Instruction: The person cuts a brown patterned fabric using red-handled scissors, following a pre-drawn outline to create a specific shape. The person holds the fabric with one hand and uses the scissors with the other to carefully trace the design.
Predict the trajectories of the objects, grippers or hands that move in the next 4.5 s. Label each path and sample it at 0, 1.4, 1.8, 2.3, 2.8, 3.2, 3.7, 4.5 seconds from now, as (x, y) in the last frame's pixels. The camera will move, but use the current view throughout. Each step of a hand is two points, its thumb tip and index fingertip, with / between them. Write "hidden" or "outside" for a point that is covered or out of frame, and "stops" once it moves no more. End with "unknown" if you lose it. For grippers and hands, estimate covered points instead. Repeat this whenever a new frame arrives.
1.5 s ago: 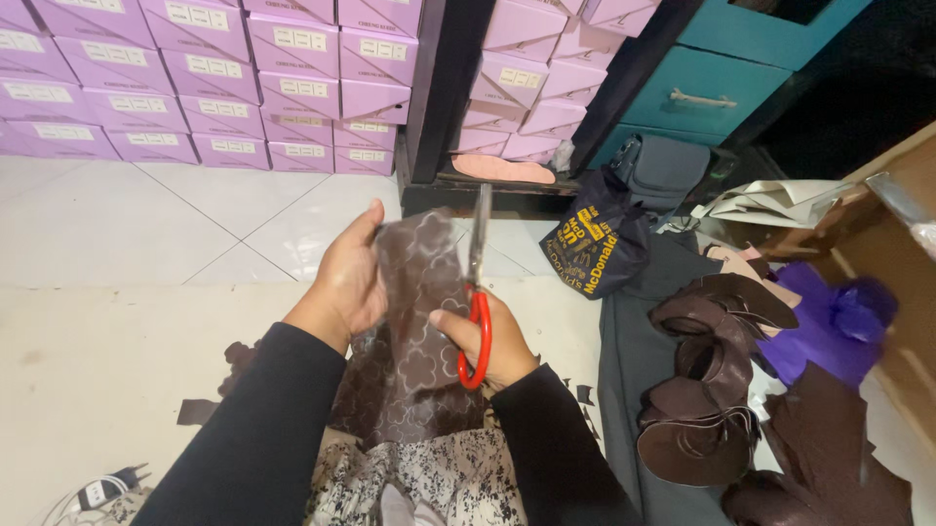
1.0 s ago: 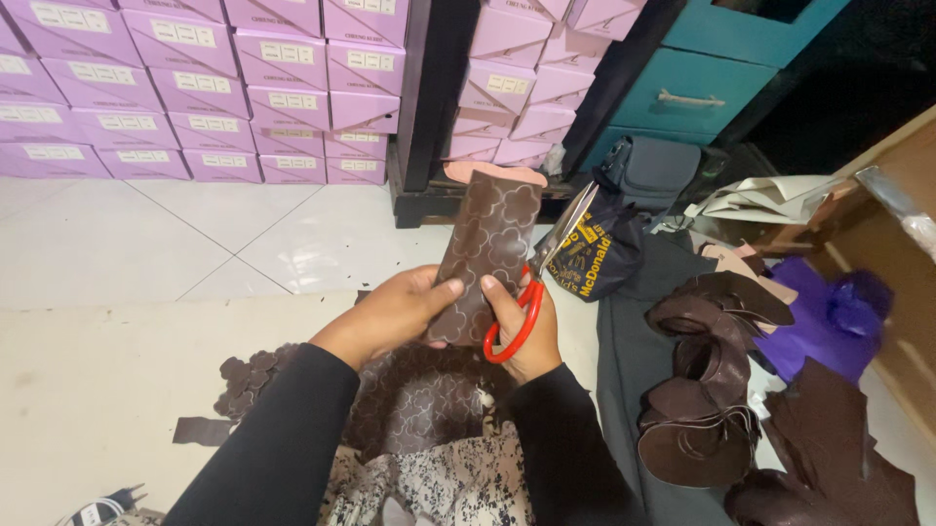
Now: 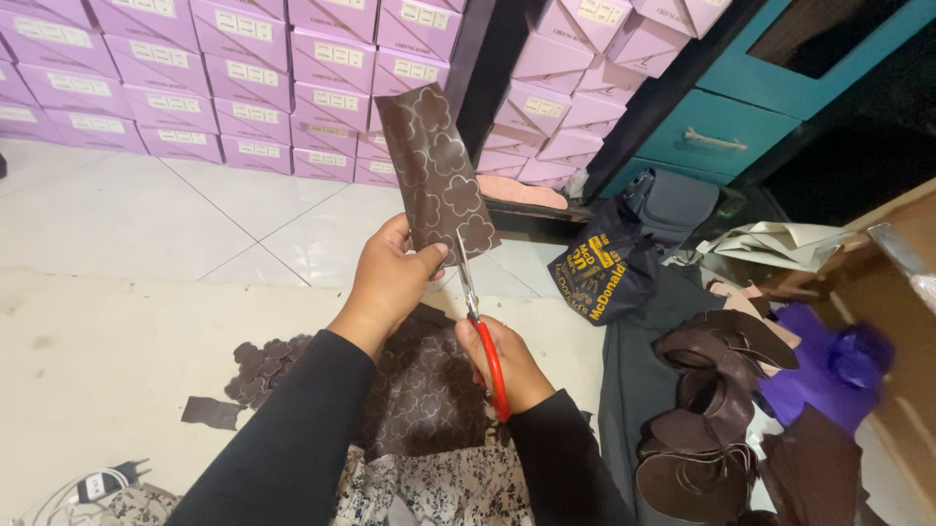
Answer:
brown flower-patterned fabric strip: (436, 175) (442, 188) (453, 193) (464, 192) (452, 209) (464, 212) (473, 220) (480, 230)
left hand: (445, 247)/(446, 226) (444, 250)/(446, 228) (436, 215)/(433, 220) (446, 223)/(443, 231) (422, 209)/(427, 219) (438, 212)/(443, 205) (447, 221)/(451, 214) (455, 224)/(456, 207)

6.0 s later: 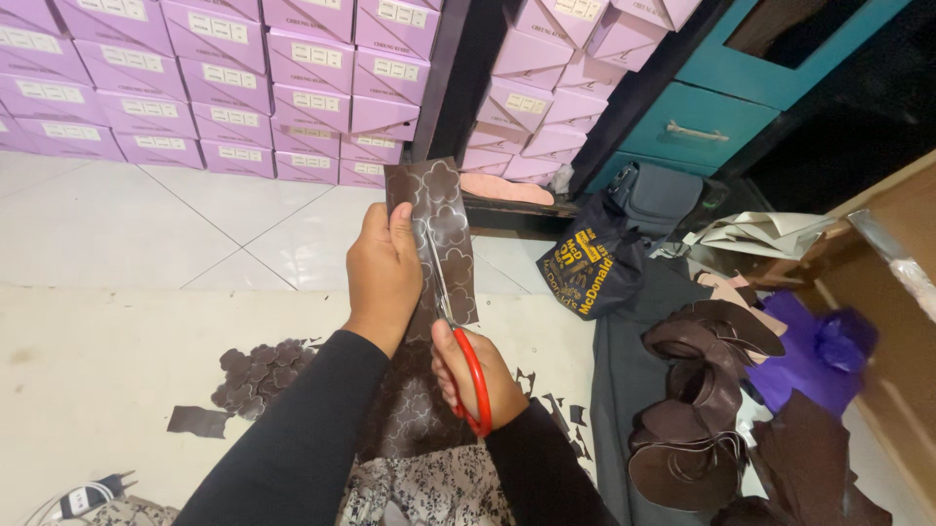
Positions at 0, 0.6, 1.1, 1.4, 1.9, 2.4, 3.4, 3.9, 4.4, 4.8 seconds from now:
red-handled scissors: (450, 323) (453, 321) (453, 321) (457, 321) (466, 316) (465, 313) (477, 307) (452, 321) stops
brown flower-patterned fabric strip: (436, 241) (444, 236) (445, 240) (450, 246) (460, 253) (458, 250) (472, 257) (440, 267) (456, 265) (452, 266)
left hand: (406, 209)/(403, 230) (416, 210)/(411, 224) (418, 213)/(416, 222) (428, 219)/(421, 231) (436, 227)/(428, 246) (437, 226)/(428, 245) (455, 237)/(442, 256) (418, 218)/(407, 243) (432, 225)/(424, 245) (426, 223)/(416, 247)
right hand: (441, 322)/(444, 368) (440, 320)/(441, 363) (438, 316)/(443, 366) (450, 313)/(443, 361) (457, 308)/(456, 358) (454, 308)/(455, 355) (468, 302)/(463, 345) (441, 321)/(450, 366) (451, 311)/(448, 357) (450, 315)/(444, 360)

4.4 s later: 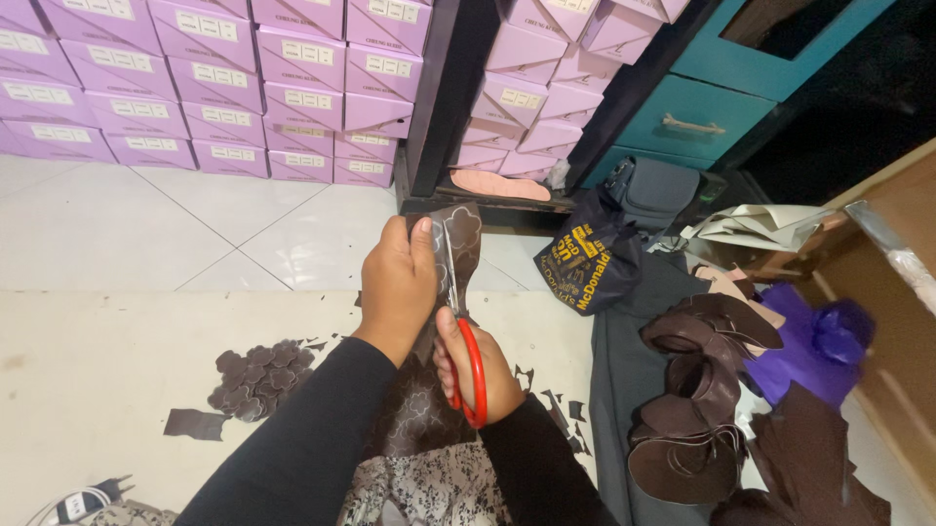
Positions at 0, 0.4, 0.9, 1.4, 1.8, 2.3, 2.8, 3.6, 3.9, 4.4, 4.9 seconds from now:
red-handled scissors: (456, 317) (453, 318) (453, 318) (461, 313) (464, 312) stops
brown flower-patterned fabric strip: (452, 263) (447, 264) (447, 264) (458, 263) (463, 263) (464, 266) (462, 264) (475, 275) stops
left hand: (427, 223)/(419, 243) (421, 221)/(411, 245) (421, 221)/(413, 242) (432, 226)/(426, 237) (439, 229)/(429, 246) (441, 231)/(433, 241) (438, 232)/(431, 245) (451, 243)/(450, 251) (450, 240)/(446, 252) (451, 241)/(449, 248) (443, 240)/(443, 252)
right hand: (447, 309)/(445, 355) (446, 313)/(441, 358) (443, 310)/(441, 357) (450, 307)/(444, 354) (454, 305)/(450, 350) (454, 305)/(451, 350) (452, 306)/(455, 353) (467, 300)/(454, 341) (465, 300)/(459, 342) (467, 305)/(461, 346) (462, 305)/(460, 349)

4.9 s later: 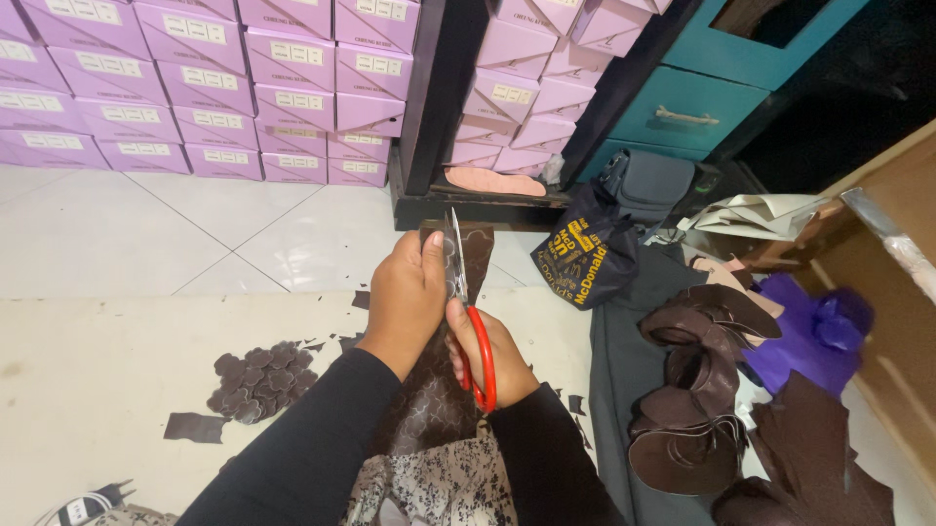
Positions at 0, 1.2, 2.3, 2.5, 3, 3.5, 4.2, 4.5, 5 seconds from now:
red-handled scissors: (465, 304) (461, 308) (456, 310) (458, 309) (463, 304) (463, 303) (489, 296) (499, 276) (516, 273)
brown flower-patterned fabric strip: (465, 270) (451, 272) (449, 267) (446, 266) (447, 271) (441, 276) (415, 318) (414, 332) (431, 319)
left hand: (436, 237)/(436, 248) (440, 243)/(439, 251) (432, 241)/(433, 241) (431, 236)/(431, 235) (436, 240)/(438, 245) (436, 246)/(435, 250) (432, 266)/(441, 262) (449, 311)/(450, 302) (453, 315)/(466, 312)
right hand: (457, 301)/(456, 346) (466, 304)/(436, 343) (447, 303)/(426, 337) (449, 304)/(437, 348) (454, 301)/(453, 348) (452, 298)/(456, 345) (471, 282)/(457, 311) (463, 292)/(463, 299) (482, 285)/(475, 298)

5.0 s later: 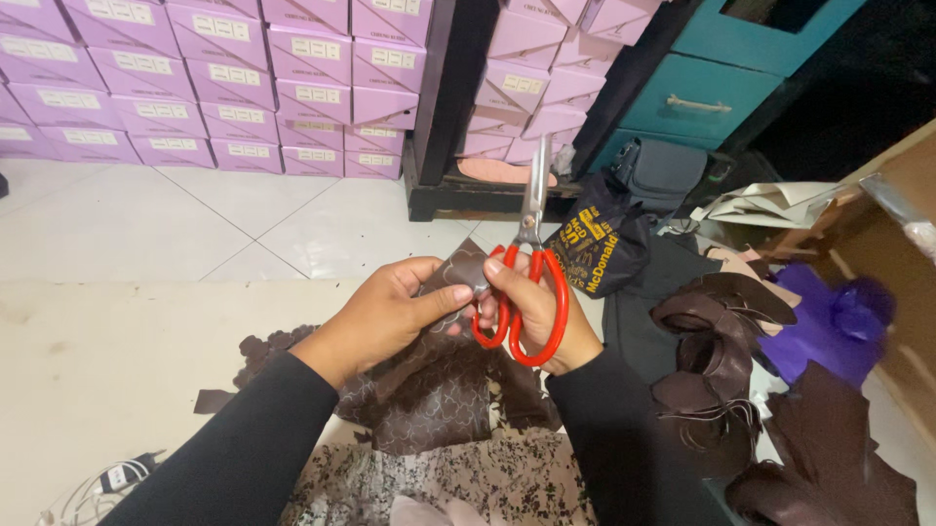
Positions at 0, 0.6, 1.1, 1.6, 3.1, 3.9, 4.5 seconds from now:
red-handled scissors: (526, 251) (498, 312) (491, 313) (504, 317) (497, 324) stops
brown flower-patterned fabric strip: (445, 297) (430, 287) (440, 279) (454, 272) (434, 273) (432, 282) (431, 292)
left hand: (466, 292)/(478, 291) (448, 267)/(457, 273) (455, 269)/(464, 286) (463, 264)/(474, 282) (452, 266)/(455, 285) (449, 277)/(451, 293) (452, 285)/(447, 305)
right hand: (493, 263)/(487, 277) (481, 327)/(479, 347) (480, 329)/(472, 345) (486, 324)/(484, 344) (482, 332)/(486, 354) (479, 339)/(488, 360) (480, 340)/(489, 359)

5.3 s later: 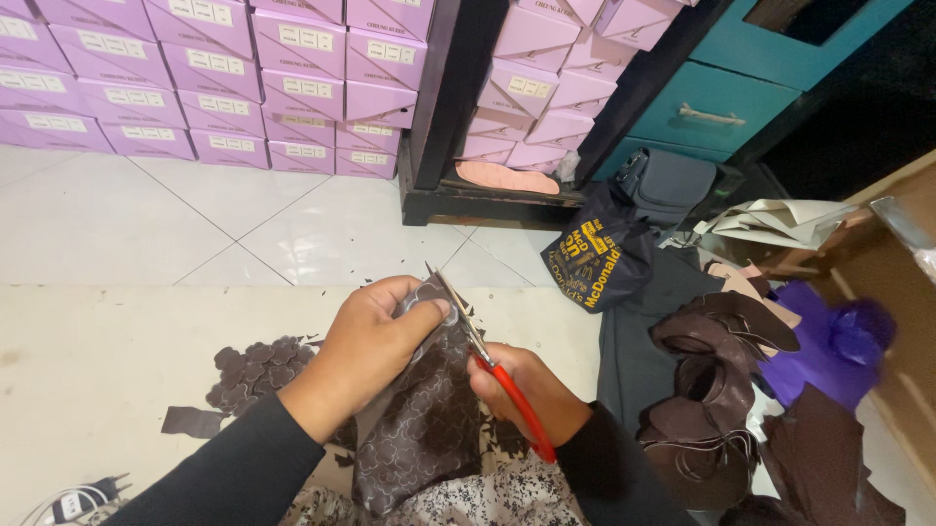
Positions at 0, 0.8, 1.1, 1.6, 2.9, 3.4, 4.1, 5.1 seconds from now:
red-handled scissors: (487, 359) (490, 352) (489, 355) (490, 357) (511, 312) (529, 306) (475, 339) (475, 340)
brown flower-patterned fabric strip: (426, 330) (433, 376) (427, 382) (418, 389) (442, 332) (425, 282) (366, 265) (361, 263)
left hand: (443, 306)/(452, 312) (456, 306)/(466, 311) (459, 308)/(466, 316) (452, 309)/(460, 314) (472, 327)/(437, 275) (458, 312)/(471, 329) (439, 282)/(448, 294) (439, 280)/(448, 276)
right hand: (471, 376)/(482, 390) (483, 361)/(477, 384) (492, 368)/(472, 387) (474, 369)/(485, 389) (482, 326)/(475, 331) (490, 323)/(483, 315) (457, 346)/(459, 371) (458, 344)/(466, 377)

